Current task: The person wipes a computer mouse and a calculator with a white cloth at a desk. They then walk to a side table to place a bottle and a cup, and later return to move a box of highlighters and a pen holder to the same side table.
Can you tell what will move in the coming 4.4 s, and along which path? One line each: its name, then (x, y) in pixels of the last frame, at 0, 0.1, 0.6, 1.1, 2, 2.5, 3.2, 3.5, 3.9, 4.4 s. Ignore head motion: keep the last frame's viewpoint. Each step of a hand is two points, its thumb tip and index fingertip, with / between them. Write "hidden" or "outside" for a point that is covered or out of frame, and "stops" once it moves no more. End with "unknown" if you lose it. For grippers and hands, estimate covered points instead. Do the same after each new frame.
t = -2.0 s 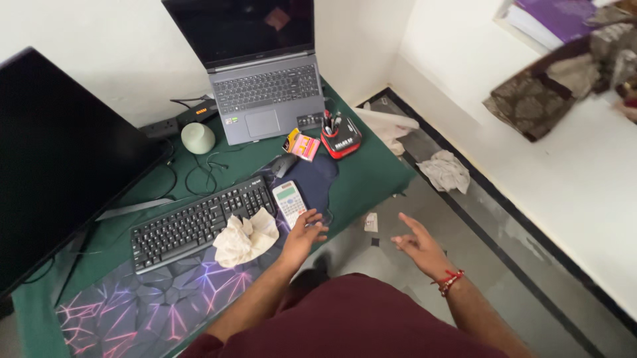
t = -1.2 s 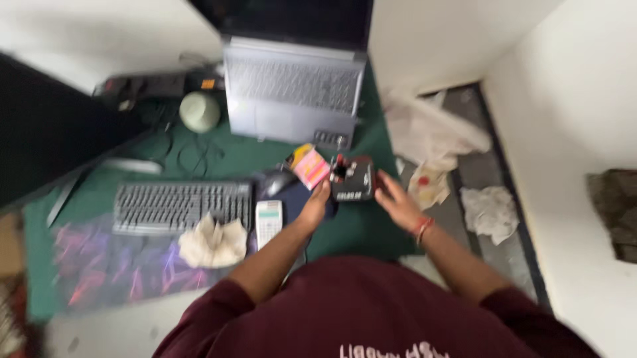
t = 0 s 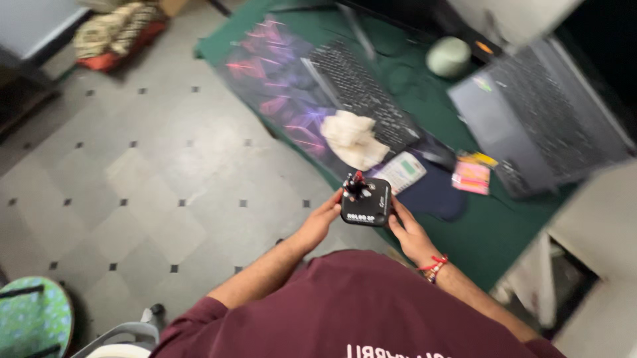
black and red pen holder: (365, 201) (334, 203) (176, 192) (42, 156) outside outside outside outside outside outside
left hand: (339, 206)/(343, 190) (310, 210)/(313, 193) (156, 212)/(157, 195) (25, 181)/(28, 175) outside outside outside outside outside outside
right hand: (390, 217)/(391, 196) (360, 213)/(360, 192) (209, 191)/(205, 176) (58, 140)/(52, 135) outside outside outside outside outside outside

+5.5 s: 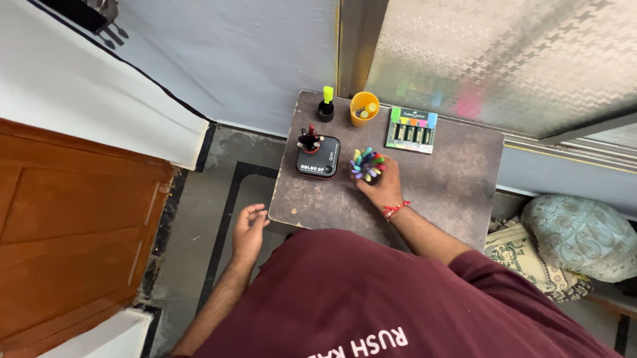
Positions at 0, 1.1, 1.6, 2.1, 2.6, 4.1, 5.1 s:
clear container of colored pens: (367, 167) outside stops
left hand: (263, 213)/(262, 206) (322, 341)/(305, 333) outside outside outside unknown
right hand: (357, 180)/(371, 157) outside outside outside outside unknown

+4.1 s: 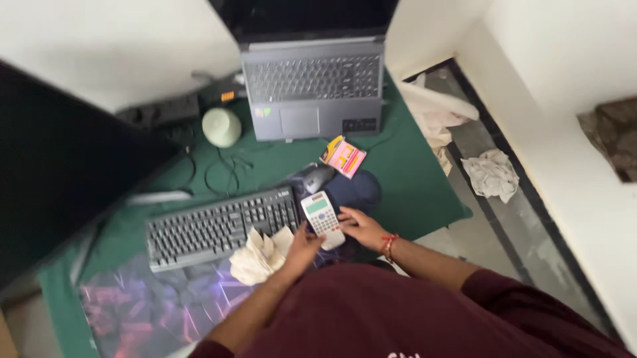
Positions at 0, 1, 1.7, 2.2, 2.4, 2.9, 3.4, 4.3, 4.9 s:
white calculator: (322, 220) (315, 230) (312, 241) (237, 344) outside outside outside hidden hidden
pink and yellow sticky note pack: (343, 156) (349, 170) (363, 194) (268, 273) (215, 329) outside outside hidden hidden
left hand: (323, 237)/(308, 222) (314, 222)/(314, 216) (304, 243)/(304, 232) outside outside outside outside unknown
right hand: (343, 226)/(341, 210) (352, 172)/(359, 151) (371, 197)/(362, 190) (266, 292)/(253, 300) outside outside outside unknown

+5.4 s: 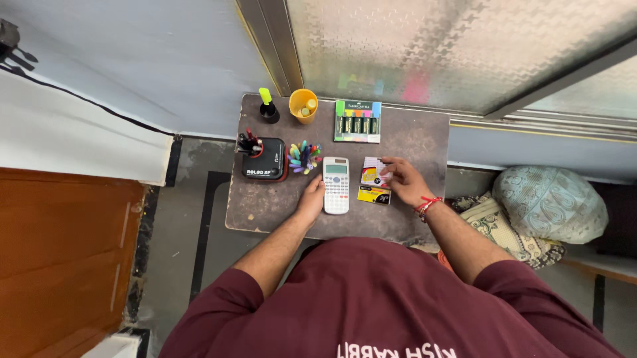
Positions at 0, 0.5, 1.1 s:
white calculator: (336, 185) (339, 171) (339, 171)
pink and yellow sticky note pack: (376, 180) (374, 167) (374, 167)
left hand: (325, 179)/(325, 171) (326, 206)/(315, 184) (312, 218)/(311, 196)
right hand: (389, 181)/(382, 173) (387, 202)/(387, 180) (394, 215)/(395, 194)

